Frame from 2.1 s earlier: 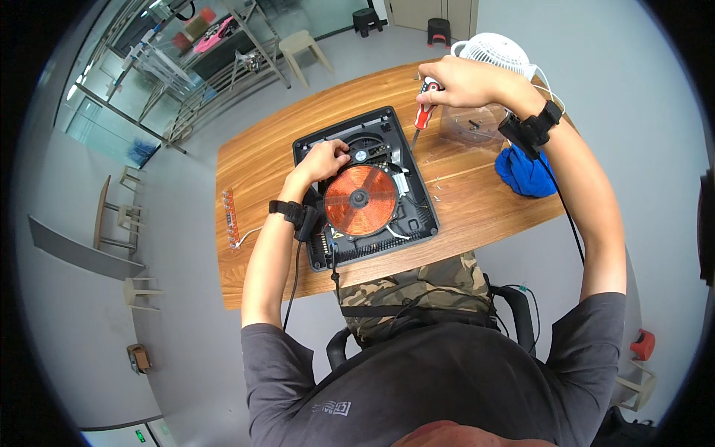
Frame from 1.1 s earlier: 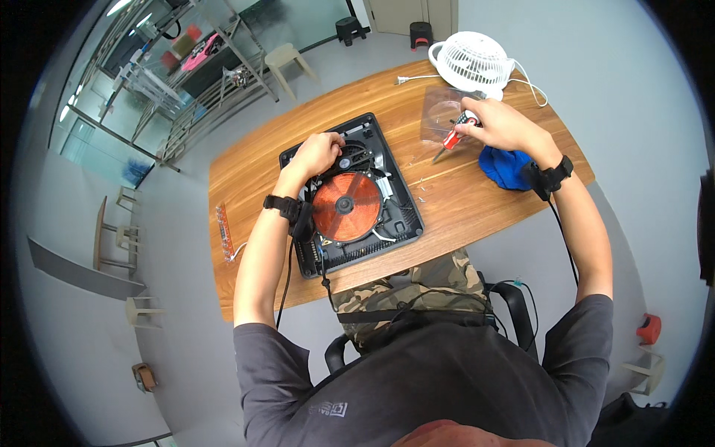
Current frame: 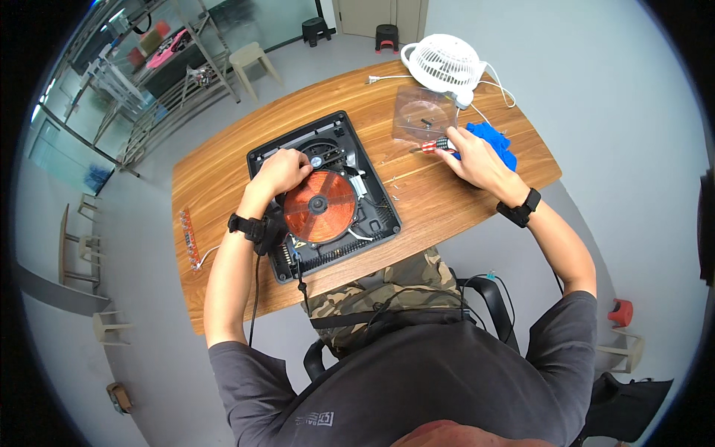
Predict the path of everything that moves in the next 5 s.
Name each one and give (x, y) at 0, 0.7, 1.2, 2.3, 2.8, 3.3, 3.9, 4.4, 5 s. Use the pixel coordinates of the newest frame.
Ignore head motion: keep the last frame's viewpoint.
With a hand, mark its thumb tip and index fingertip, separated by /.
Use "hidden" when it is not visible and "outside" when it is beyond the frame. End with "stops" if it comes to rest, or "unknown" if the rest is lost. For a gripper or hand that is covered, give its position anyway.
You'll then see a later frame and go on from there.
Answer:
red and white flag-pattern screwdriver: (432, 146) (432, 177) (436, 175) (431, 178) stops
orange control circuit board with white cable: (189, 237) (189, 237) (189, 237) (186, 207) (296, 131) (310, 135) (307, 138) (299, 143) (301, 142)
left hand: (309, 168)/(305, 168) (278, 185)/(276, 183) (238, 205)/(238, 200) (197, 234)/(187, 236) (267, 160)/(263, 146) (283, 158)/(283, 144) (279, 154)/(279, 139) (258, 169)/(260, 155) (267, 170)/(265, 156)
right hand: (441, 153)/(450, 138) (438, 201)/(454, 189) (437, 201)/(469, 187) (343, 134)/(338, 114) (341, 124)/(329, 108) (346, 131)/(340, 122) stops

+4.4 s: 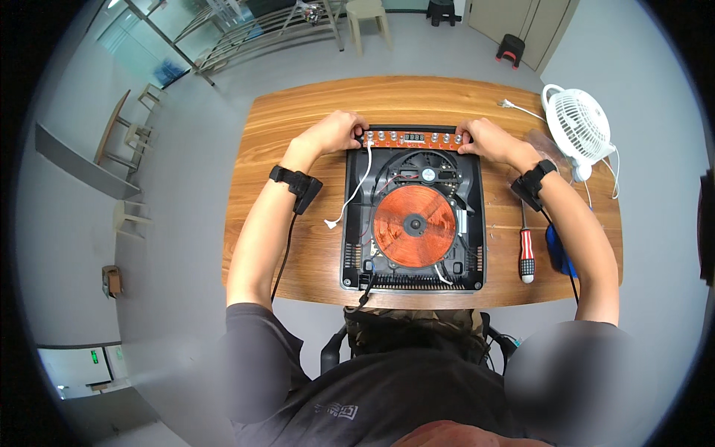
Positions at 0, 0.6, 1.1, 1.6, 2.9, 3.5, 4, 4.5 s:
left hand: (356, 144)/(364, 130) (366, 150)/(369, 133) (365, 151)/(368, 134) (365, 151)/(368, 135) (363, 193)/(359, 182) (360, 220)/(361, 205) (359, 236)/(363, 226) (365, 229)/(365, 221)

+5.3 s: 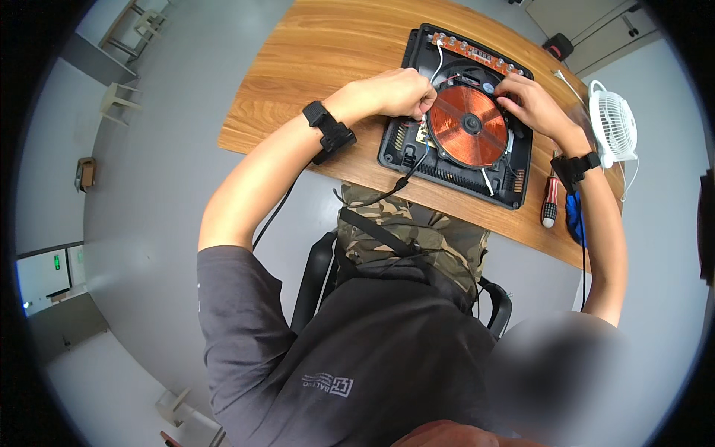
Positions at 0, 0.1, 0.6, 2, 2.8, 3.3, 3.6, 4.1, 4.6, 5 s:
left hand: (418, 114)/(417, 109) (417, 113)/(416, 109) (422, 115)/(418, 111) (422, 111)/(416, 111) (419, 115)/(417, 113) (423, 94)/(418, 91) (456, 103)/(457, 95) (453, 109)/(458, 102) (462, 105)/(462, 99) (517, 122)/(519, 116)
right hand: (505, 100)/(502, 92) (495, 108)/(490, 99) (490, 118)/(482, 105) (490, 120)/(487, 108) (488, 121)/(486, 110) (518, 122)/(516, 114) (529, 144)/(526, 136) (515, 141)/(513, 131) (545, 142)/(545, 135) (541, 188)/(551, 194)

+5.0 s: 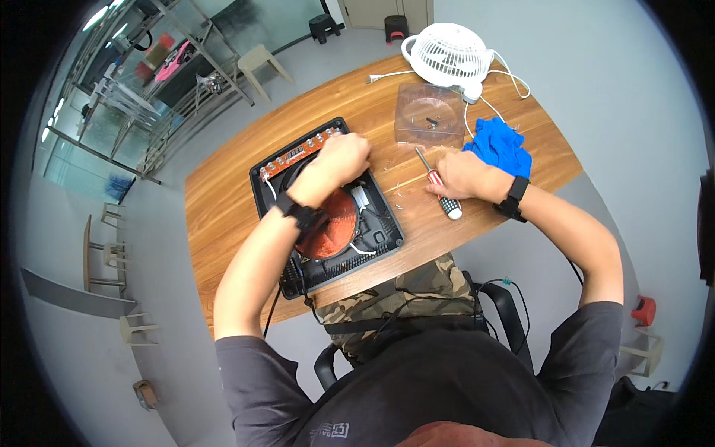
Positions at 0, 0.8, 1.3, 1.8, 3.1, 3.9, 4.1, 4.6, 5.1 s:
red and white flag-pattern screwdriver: (436, 182) (436, 182) (434, 174) (347, 110) (251, 132) (245, 130) (237, 130) (231, 146) (233, 146)
left hand: (363, 166)/(361, 159) (389, 164)/(389, 160) (389, 153)/(388, 153) (282, 140)/(281, 136) (247, 158)/(245, 151) (254, 158)/(251, 149) (256, 158)/(252, 149) (268, 166)/(266, 162) (266, 166)/(265, 164)
right hand: (431, 188)/(449, 179) (432, 192)/(449, 186) (435, 184)/(450, 179) (362, 117)/(361, 103) (270, 130)/(265, 115) (256, 136)/(266, 108) (255, 130)/(251, 109) (233, 144)/(230, 129) (235, 145)/(233, 128)

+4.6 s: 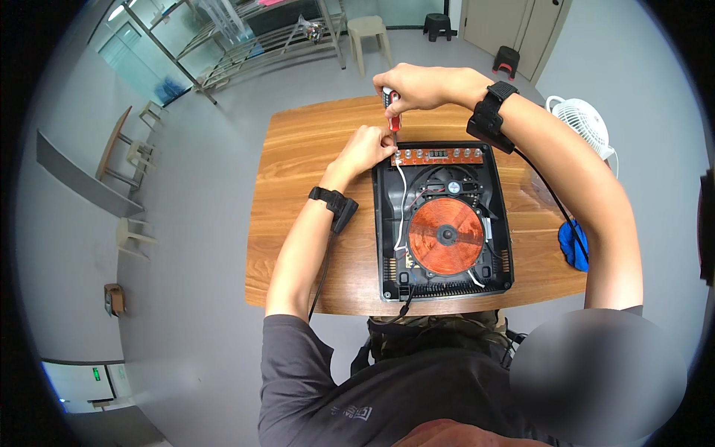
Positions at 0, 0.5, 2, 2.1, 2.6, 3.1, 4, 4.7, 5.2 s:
left hand: (393, 149)/(390, 143) (392, 149)/(389, 145) (388, 143)/(389, 135) (386, 134)/(390, 123) (402, 127)/(389, 121) (397, 123)/(390, 115) (396, 124)/(388, 120) (392, 126)/(384, 118) (396, 124)/(385, 110)

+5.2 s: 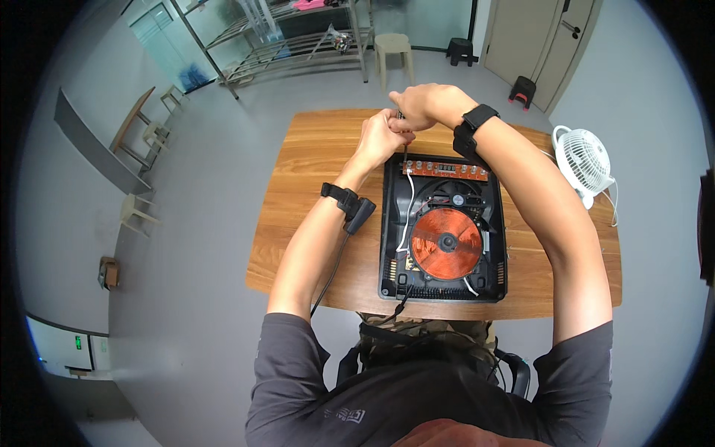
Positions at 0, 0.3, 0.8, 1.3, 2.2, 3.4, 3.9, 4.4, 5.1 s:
left hand: (411, 136)/(402, 122) (407, 137)/(404, 127) (411, 140)/(409, 132) (414, 144)/(405, 133) (411, 144)/(405, 138) (415, 140)/(407, 131) stops
right hand: (399, 125)/(401, 106) (396, 125)/(412, 121) (405, 125)/(410, 118) (397, 128)/(407, 117) (396, 132)/(408, 118) (395, 124)/(425, 128) (390, 121)/(402, 111) stops

